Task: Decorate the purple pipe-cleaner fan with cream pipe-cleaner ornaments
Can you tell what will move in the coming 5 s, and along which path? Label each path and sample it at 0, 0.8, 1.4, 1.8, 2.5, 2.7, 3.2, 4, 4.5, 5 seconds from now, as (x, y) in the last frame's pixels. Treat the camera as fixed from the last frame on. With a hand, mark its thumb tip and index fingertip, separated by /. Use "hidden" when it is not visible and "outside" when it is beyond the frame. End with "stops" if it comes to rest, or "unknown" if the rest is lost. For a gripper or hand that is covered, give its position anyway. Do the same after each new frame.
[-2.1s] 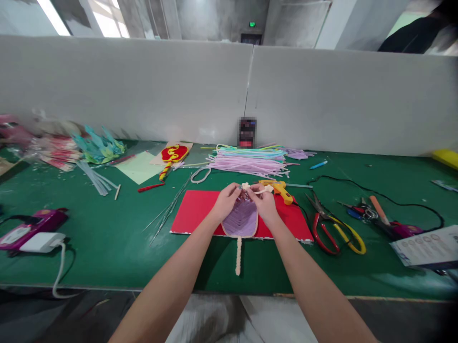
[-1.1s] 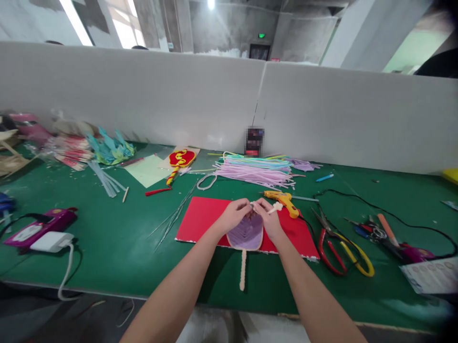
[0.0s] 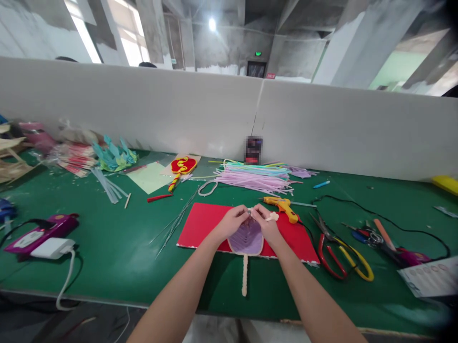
cream pipe-cleaner ornament with flower-shaped ends: (266, 219) (265, 218) (266, 218) (266, 217) (268, 217) (261, 214) (260, 209) (259, 204) stops
left hand: (250, 212)/(247, 219) (252, 210)/(248, 216) (253, 210)/(249, 215) (253, 210)/(250, 215) (253, 207)/(250, 216) (252, 205)/(249, 214) (248, 202)/(246, 208) (248, 202)/(246, 210) (247, 203)/(246, 209) (240, 196)/(244, 203)
right hand: (252, 210)/(254, 217) (253, 207)/(253, 215) (254, 206)/(255, 215) (254, 206)/(255, 214) (254, 207)/(255, 215) (259, 203)/(255, 210) (251, 208)/(251, 209) (253, 205)/(252, 207) stops

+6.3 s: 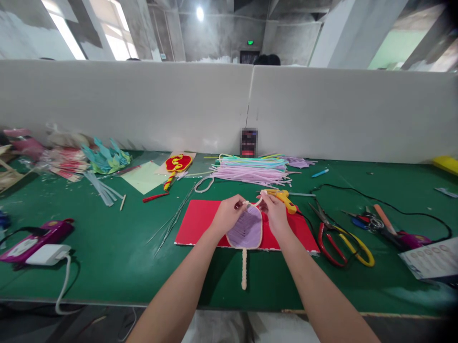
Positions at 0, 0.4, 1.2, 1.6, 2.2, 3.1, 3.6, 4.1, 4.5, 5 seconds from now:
right hand: (262, 193)/(258, 199) (261, 193)/(258, 199) (263, 192)/(258, 198) (256, 194)/(253, 195) (261, 193)/(255, 192) (265, 191)/(261, 200) (253, 196)/(253, 204) (254, 197)/(255, 205) (255, 196)/(255, 204) (260, 194)/(254, 195)

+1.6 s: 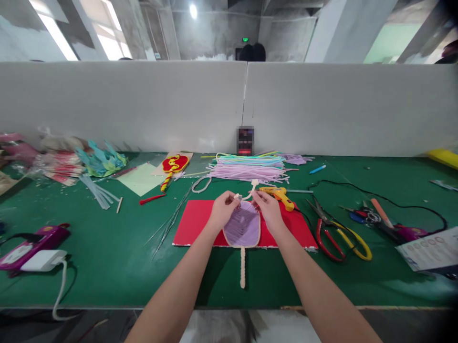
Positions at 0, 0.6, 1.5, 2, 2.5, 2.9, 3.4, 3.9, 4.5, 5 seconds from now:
right hand: (253, 193)/(250, 194) (258, 191)/(252, 190) (261, 190)/(258, 198) (250, 195)/(250, 202) (251, 195)/(252, 204) (252, 194)/(252, 203) (257, 192)/(250, 194) (258, 193)/(256, 197) stops

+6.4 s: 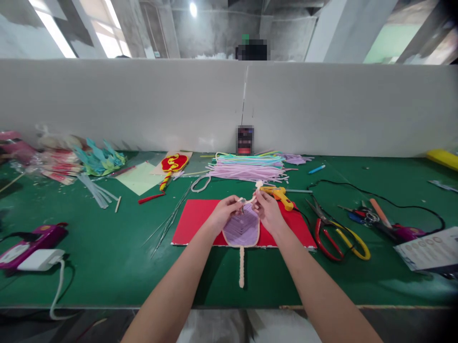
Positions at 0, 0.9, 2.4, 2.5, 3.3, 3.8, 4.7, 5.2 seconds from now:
right hand: (257, 192)/(255, 197) (260, 189)/(255, 194) (256, 190)/(253, 195) (257, 191)/(254, 196) (262, 188)/(256, 192) (261, 190)/(259, 198) (248, 195)/(250, 206) (249, 194)/(252, 205)

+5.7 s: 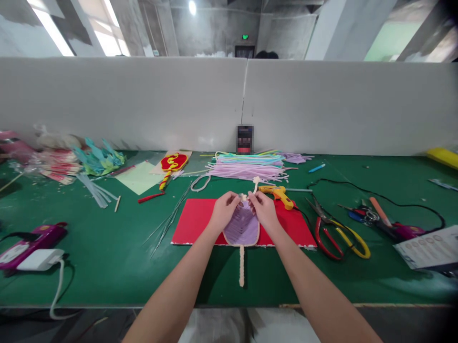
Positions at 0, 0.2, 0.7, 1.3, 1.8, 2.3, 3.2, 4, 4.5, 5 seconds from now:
left hand: (241, 196)/(240, 202) (240, 197)/(241, 203) (239, 197)/(240, 204) (243, 203)/(246, 209) (245, 201)/(246, 206) (244, 200)/(244, 208) (239, 194)/(236, 204) (246, 203)/(245, 212) stops
right hand: (250, 193)/(251, 203) (248, 194)/(248, 199) (246, 197)/(247, 201) (248, 198)/(249, 202) (248, 196)/(249, 200) (247, 197)/(248, 201) (249, 193)/(248, 199) (260, 188)/(255, 200) (251, 192)/(247, 197) (250, 194)/(252, 206)

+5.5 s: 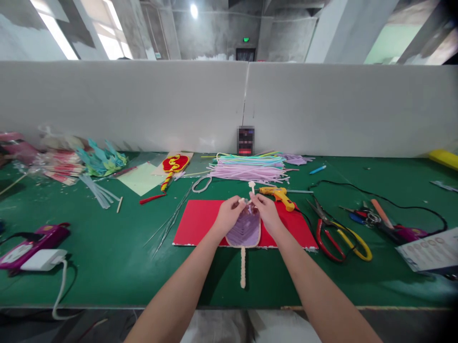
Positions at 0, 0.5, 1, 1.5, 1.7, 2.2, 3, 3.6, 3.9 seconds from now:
cream pipe-cleaner ornament with flower-shaped ends: (252, 194) (258, 206) (257, 199) (253, 202) (248, 209) (238, 195) (232, 193) stops
left hand: (246, 201)/(244, 210) (252, 207)/(252, 215) (232, 205)/(229, 200) (228, 202)/(228, 198) (234, 197)/(236, 195) (229, 192)/(230, 192) (234, 195)/(232, 194) (239, 198)/(237, 199) (239, 198)/(238, 198)
right hand: (251, 194)/(252, 206) (262, 189)/(252, 198) (266, 188)/(255, 189) (254, 194)/(248, 191) (246, 201)/(244, 188) (246, 201)/(243, 193) (240, 208)/(241, 192) (242, 206)/(243, 198) (242, 205)/(244, 205)

